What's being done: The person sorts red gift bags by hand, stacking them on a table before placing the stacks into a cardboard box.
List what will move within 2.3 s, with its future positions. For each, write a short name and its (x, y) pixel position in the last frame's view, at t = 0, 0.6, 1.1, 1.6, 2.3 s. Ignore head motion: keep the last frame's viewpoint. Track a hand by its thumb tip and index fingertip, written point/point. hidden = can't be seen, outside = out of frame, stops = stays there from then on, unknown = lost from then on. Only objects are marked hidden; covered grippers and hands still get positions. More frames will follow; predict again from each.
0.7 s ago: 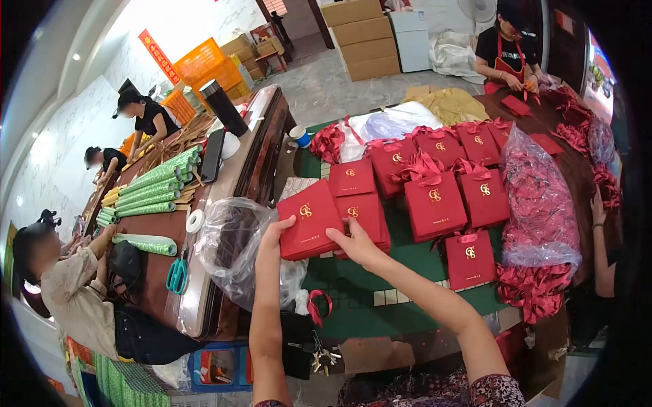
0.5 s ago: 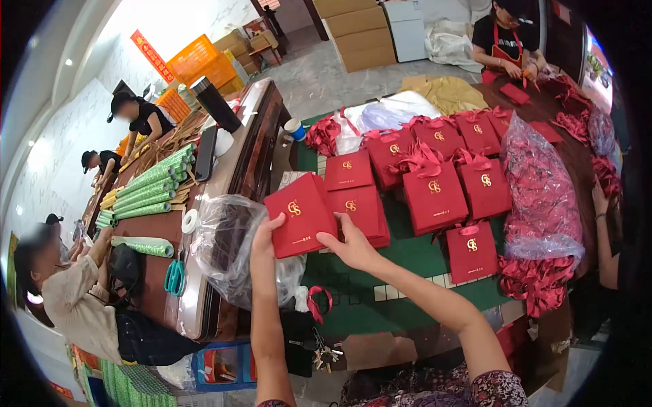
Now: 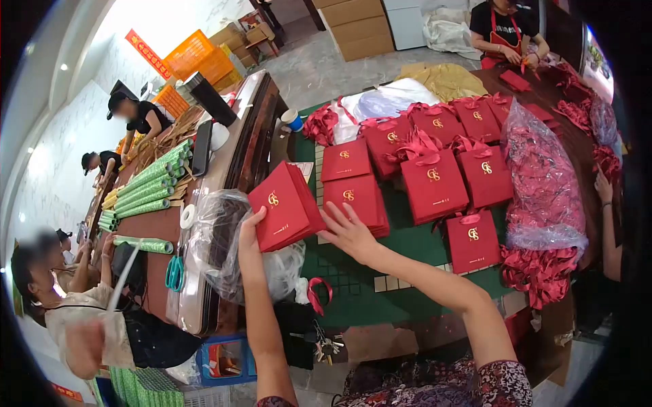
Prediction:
stack of flat red gift bags: (283, 208) (288, 204) (278, 161) (296, 176) (296, 180)
left hand: (262, 208)/(269, 201) (262, 209)/(276, 200) (263, 157)/(261, 153) (286, 167)/(284, 162) (291, 172)/(286, 168)
right hand: (337, 237)/(318, 225) (335, 241)/(319, 229) (416, 269)/(414, 252) (439, 277)/(440, 262) (439, 277)/(441, 265)

